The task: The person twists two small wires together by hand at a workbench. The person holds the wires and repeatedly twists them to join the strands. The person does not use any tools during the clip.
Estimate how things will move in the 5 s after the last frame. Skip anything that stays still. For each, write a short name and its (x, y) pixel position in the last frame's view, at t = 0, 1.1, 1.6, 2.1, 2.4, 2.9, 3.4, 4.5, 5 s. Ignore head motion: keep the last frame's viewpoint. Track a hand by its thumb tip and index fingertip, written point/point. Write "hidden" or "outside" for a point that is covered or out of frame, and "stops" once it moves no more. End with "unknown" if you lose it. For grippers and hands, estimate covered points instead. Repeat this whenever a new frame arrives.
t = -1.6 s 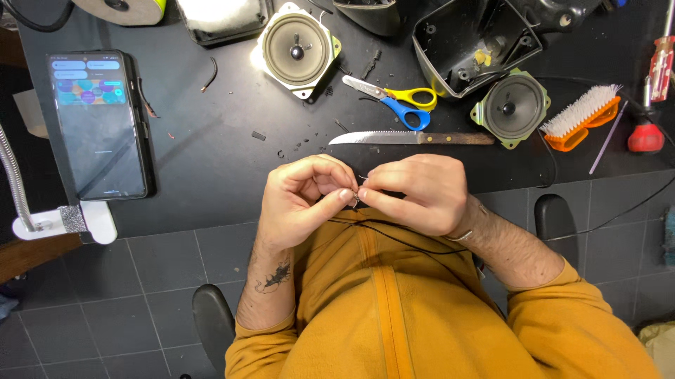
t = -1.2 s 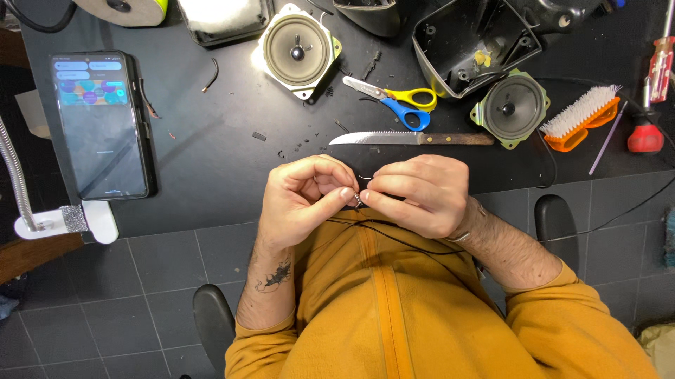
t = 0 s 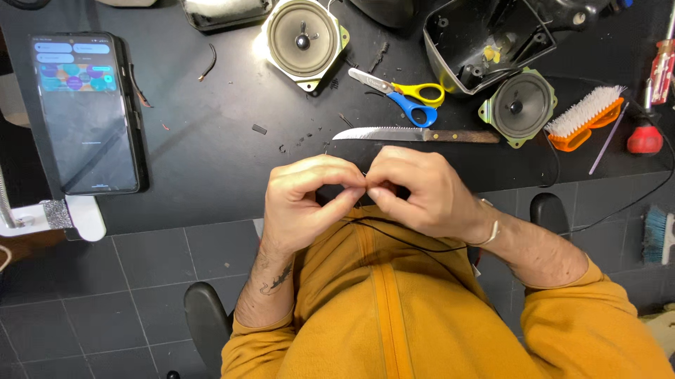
thin black cable with stripped wire ends: (364, 196) (366, 191) (371, 182) (372, 173) (371, 170) (372, 174) (377, 179) (378, 189) (376, 182)
left hand: (364, 185)/(364, 184) (362, 181)/(358, 177) (370, 179)/(369, 173) (365, 168)/(370, 162) (362, 165)/(367, 163) (364, 163)/(369, 163) (370, 169)/(375, 168) (373, 183)/(376, 182) (369, 175)/(372, 174)
right hand: (368, 186)/(365, 191) (368, 180)/(374, 188) (371, 172)/(376, 180) (373, 167)/(382, 174) (374, 165)/(379, 175) (375, 162)/(377, 166) (383, 167)/(382, 174) (380, 177)/(377, 187) (377, 176)/(376, 184)

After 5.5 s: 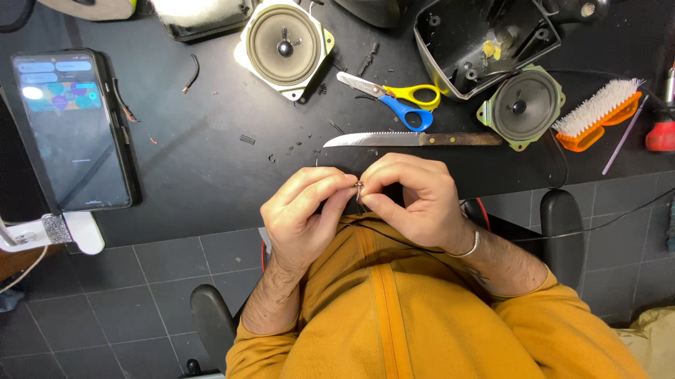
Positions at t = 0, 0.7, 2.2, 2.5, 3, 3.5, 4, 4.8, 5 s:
thin black cable with stripped wire ends: (359, 188) (361, 191) (372, 193) (367, 190) (370, 192) (367, 194) (372, 196) stops
left hand: (352, 182)/(354, 181) (357, 185)/(358, 183) (365, 188)/(371, 185) (362, 185)/(364, 184) (365, 188)/(367, 186) (361, 188)/(365, 187) (367, 193)/(370, 194) stops
right hand: (359, 193)/(363, 197) (369, 183)/(368, 186) (382, 180)/(378, 188) (381, 176)/(380, 172) (379, 198)/(376, 201) (367, 192)/(369, 191) (374, 192)/(374, 192) (380, 188)/(382, 192) (379, 186)/(378, 193)

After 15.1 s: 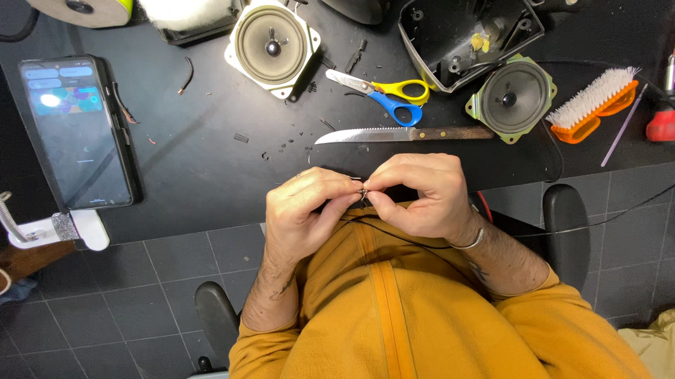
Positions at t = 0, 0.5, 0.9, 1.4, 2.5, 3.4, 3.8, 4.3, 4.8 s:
thin black cable with stripped wire ends: (363, 193) (366, 192) (360, 189) (344, 185) (341, 187) (360, 186) (364, 189) (360, 188) (359, 187)
left hand: (357, 191)/(359, 191) (359, 191)/(363, 190) (352, 183)/(358, 182) (328, 173)/(339, 173) (316, 170)/(329, 171) (350, 188)/(334, 172) (355, 189)/(338, 170) (351, 184)/(349, 170) (350, 181)/(360, 172)
right hand: (368, 189)/(368, 193) (370, 184)/(371, 192) (355, 190)/(356, 184) (353, 205)/(350, 194) (363, 184)/(369, 184) (375, 169)/(376, 165) (369, 176)/(374, 168) (362, 180)/(359, 178) (362, 180)/(360, 179)

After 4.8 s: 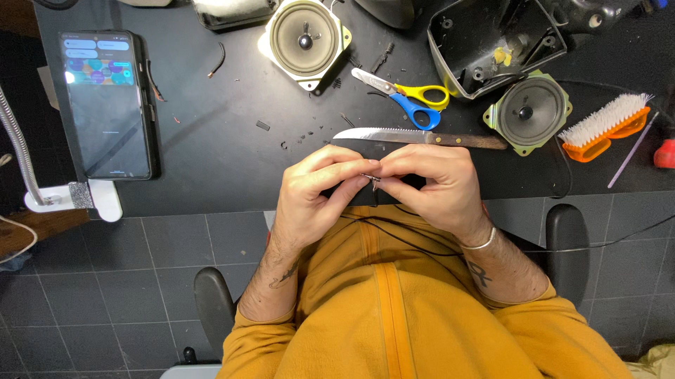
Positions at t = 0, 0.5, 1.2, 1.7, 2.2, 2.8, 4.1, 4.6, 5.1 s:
left hand: (368, 174)/(379, 166) (364, 171)/(370, 170) (363, 166)/(366, 167) (364, 168)/(371, 169) (360, 165)/(365, 167) (348, 161)/(355, 164) (368, 168)/(373, 164) (360, 165)/(369, 165) (357, 164)/(368, 164)
right hand: (377, 175)/(376, 174) (378, 174)/(373, 167) (375, 179)/(370, 175) (377, 171)/(373, 176) (377, 172)/(378, 176) (378, 175)/(381, 177) (388, 166)/(383, 165) (382, 173)/(383, 169) (378, 171)/(382, 175)

